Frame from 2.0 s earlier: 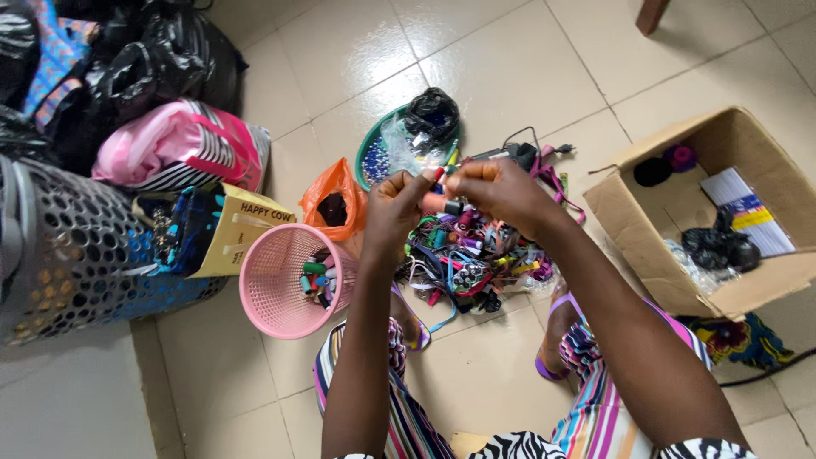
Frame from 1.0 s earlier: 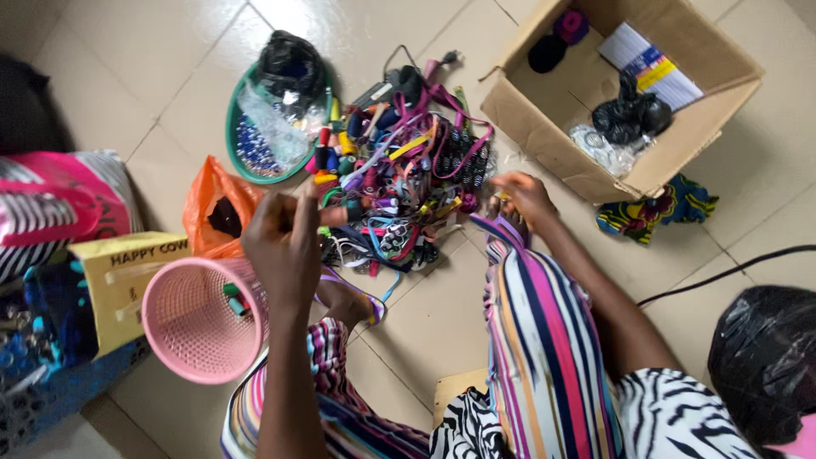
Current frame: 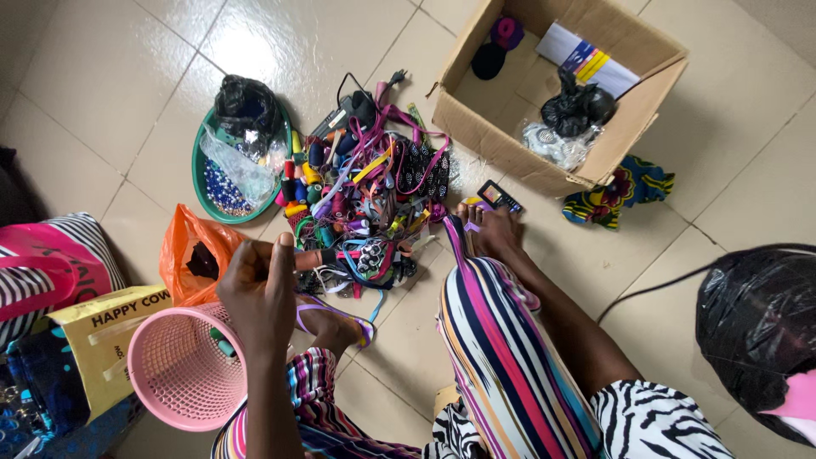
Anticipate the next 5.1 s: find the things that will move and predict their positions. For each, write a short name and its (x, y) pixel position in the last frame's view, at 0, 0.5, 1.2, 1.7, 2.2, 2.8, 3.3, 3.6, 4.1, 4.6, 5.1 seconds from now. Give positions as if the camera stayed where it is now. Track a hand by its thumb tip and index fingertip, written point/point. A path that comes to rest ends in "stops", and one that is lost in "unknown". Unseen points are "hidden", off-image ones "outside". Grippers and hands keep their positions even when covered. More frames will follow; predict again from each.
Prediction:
peach thread spool with black end: (314, 259) (246, 237) (189, 251) (246, 273) (246, 277) (229, 271) (228, 263) (248, 284) (225, 269) (219, 260) (262, 274)
left hand: (284, 238)/(284, 265) (209, 230)/(242, 240) (151, 263)/(192, 266) (211, 256)/(221, 280) (201, 259)/(220, 280) (184, 262)/(209, 282) (180, 259)/(206, 283) (203, 263)/(221, 282) (185, 259)/(208, 279) (166, 256)/(201, 273) (215, 255)/(234, 276)
right hand: (484, 232)/(493, 215) (244, 226)/(235, 219) (232, 294)/(242, 290) (239, 259)/(254, 263) (234, 257)/(247, 254) (243, 276)/(246, 267) (252, 306)/(260, 305) (240, 257)/(251, 259) (237, 298)/(222, 283) (243, 316)/(251, 303) (224, 287)/(236, 278)

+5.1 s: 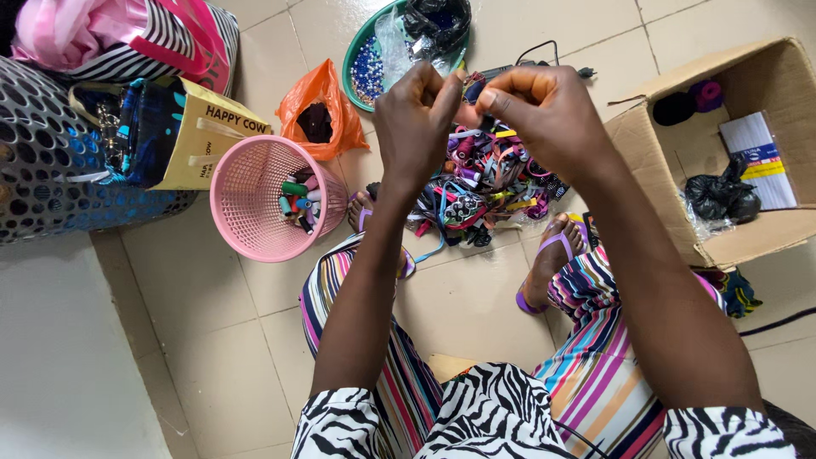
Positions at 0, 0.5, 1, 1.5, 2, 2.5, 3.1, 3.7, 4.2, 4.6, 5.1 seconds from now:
peach thread spool with black end: (472, 117) (463, 87) (472, 134) (442, 99) (443, 107) (431, 115) (363, 164) hidden hidden hidden hidden
left hand: (458, 72)/(444, 104) (440, 62)/(447, 97) (459, 88)/(445, 120) (407, 60)/(406, 97) (424, 63)/(415, 103) (417, 68)/(423, 109) (461, 51)/(428, 53) (400, 95)/(376, 102) (425, 136)/(399, 126) (429, 131)/(404, 123) (482, 106)/(481, 108)
right hand: (477, 94)/(472, 100) (465, 107)/(453, 100) (478, 112)/(472, 123) (440, 131)/(444, 133) (460, 88)/(438, 97) (439, 115)/(425, 104) (360, 159)/(353, 153) (480, 196)/(478, 194) (476, 154)/(482, 157) (462, 150)/(471, 153) (486, 132)/(488, 133)

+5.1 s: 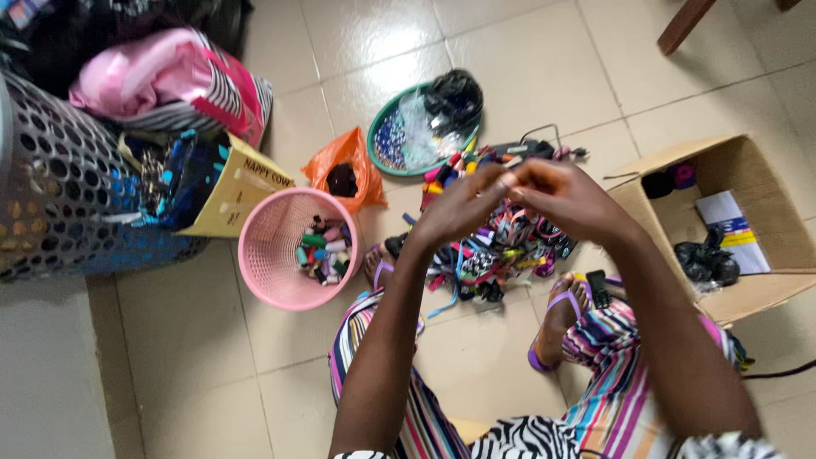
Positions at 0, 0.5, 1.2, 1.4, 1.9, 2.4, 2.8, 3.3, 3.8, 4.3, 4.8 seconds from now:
small tangle of purple-pink thread: (507, 180) (540, 161) (533, 161) (528, 158) (521, 165) (541, 158) (547, 153) (494, 178) (466, 183) (499, 173) (502, 169)
left hand: (511, 177)/(505, 179) (509, 172)/(511, 175) (516, 166)/(514, 167) (508, 161)/(506, 157) (488, 153)/(495, 158) (486, 141)/(499, 160) (454, 133)/(475, 152) (462, 137)/(473, 130) (429, 126)/(440, 115) (494, 170)/(485, 174) (477, 152)/(488, 157)
right hand: (510, 199)/(509, 200) (585, 144)/(570, 133) (554, 153)/(550, 130) (564, 144)/(561, 137) (545, 151)/(542, 152) (589, 135)/(584, 130) (584, 134)/(571, 135) (518, 190)/(511, 190) (492, 200)/(496, 200) (517, 170)/(509, 168) (516, 170)/(513, 171)

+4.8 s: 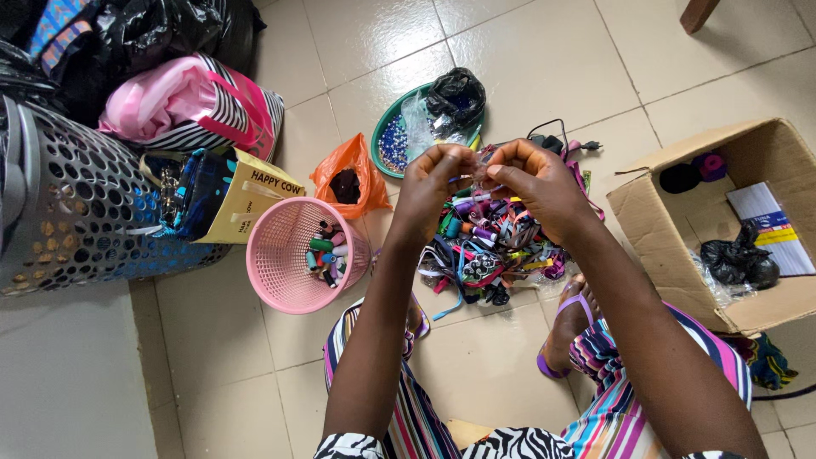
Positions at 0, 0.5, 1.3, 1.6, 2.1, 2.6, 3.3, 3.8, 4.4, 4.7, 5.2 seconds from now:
small tangle of purple-pink thread: (482, 167) (485, 163) (496, 158) (501, 158) (499, 153) (491, 160) (493, 169) (495, 171) (497, 166) (490, 170) (490, 180)
left hand: (456, 151)/(470, 155) (468, 159)/(476, 155) (444, 146)/(450, 171) (461, 164)/(434, 178) (457, 152)/(449, 149) (484, 160)/(478, 157) (470, 162)/(475, 169) (481, 157)/(487, 156) (481, 166)/(480, 168) (478, 162)/(478, 163) (484, 169)/(480, 174)
right hand: (494, 167)/(493, 168) (491, 172)/(488, 172) (520, 159)/(527, 153) (550, 131)/(547, 122) (536, 139)/(515, 120) (507, 152)/(505, 128) (508, 151)/(505, 162) (501, 153)/(497, 157) (510, 141)/(505, 149) (498, 153)/(494, 156) (494, 153)/(503, 155)

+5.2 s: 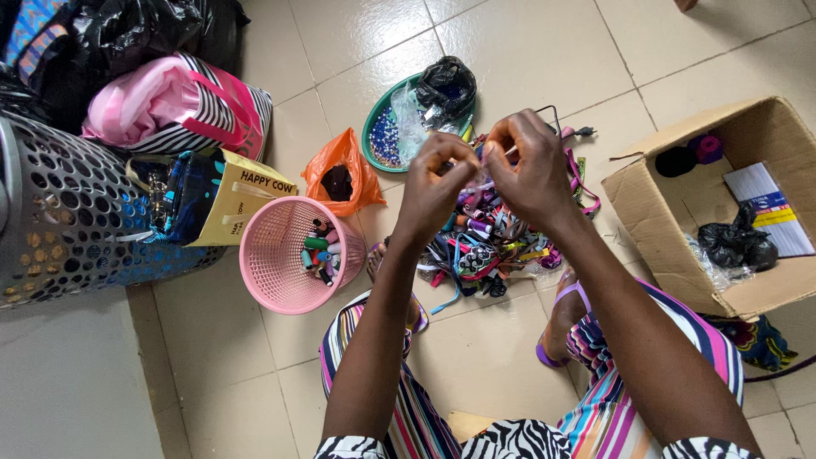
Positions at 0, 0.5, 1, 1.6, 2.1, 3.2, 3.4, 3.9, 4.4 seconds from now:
small tangle of purple-pink thread: (481, 172) (474, 163) (488, 156) (474, 149) (474, 149) (473, 160) stops
left hand: (473, 161)/(470, 166) (469, 153)/(465, 157) (461, 153)/(460, 158) (446, 137)/(453, 141) (449, 147)/(445, 150) (468, 149)/(472, 143) (458, 144)/(460, 143) (464, 153)/(466, 157) (465, 150)/(464, 153)
right hand: (484, 144)/(493, 145) (478, 154)/(485, 153) (510, 134)/(506, 137) (525, 121)/(516, 117) (600, 87)/(547, 75) (478, 150)/(483, 146) (486, 149)/(489, 149) (477, 156)/(485, 156) (483, 146)/(487, 142)

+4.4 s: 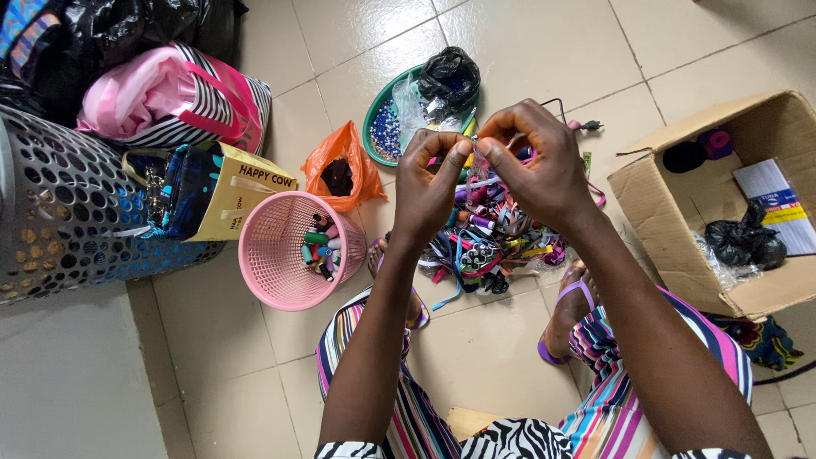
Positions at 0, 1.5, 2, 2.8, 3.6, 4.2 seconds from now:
right hand: (487, 141)/(491, 136) (494, 133)/(488, 139) (500, 131)/(496, 124) (491, 141)/(488, 141) (482, 148)/(480, 143) (488, 146)/(479, 143)

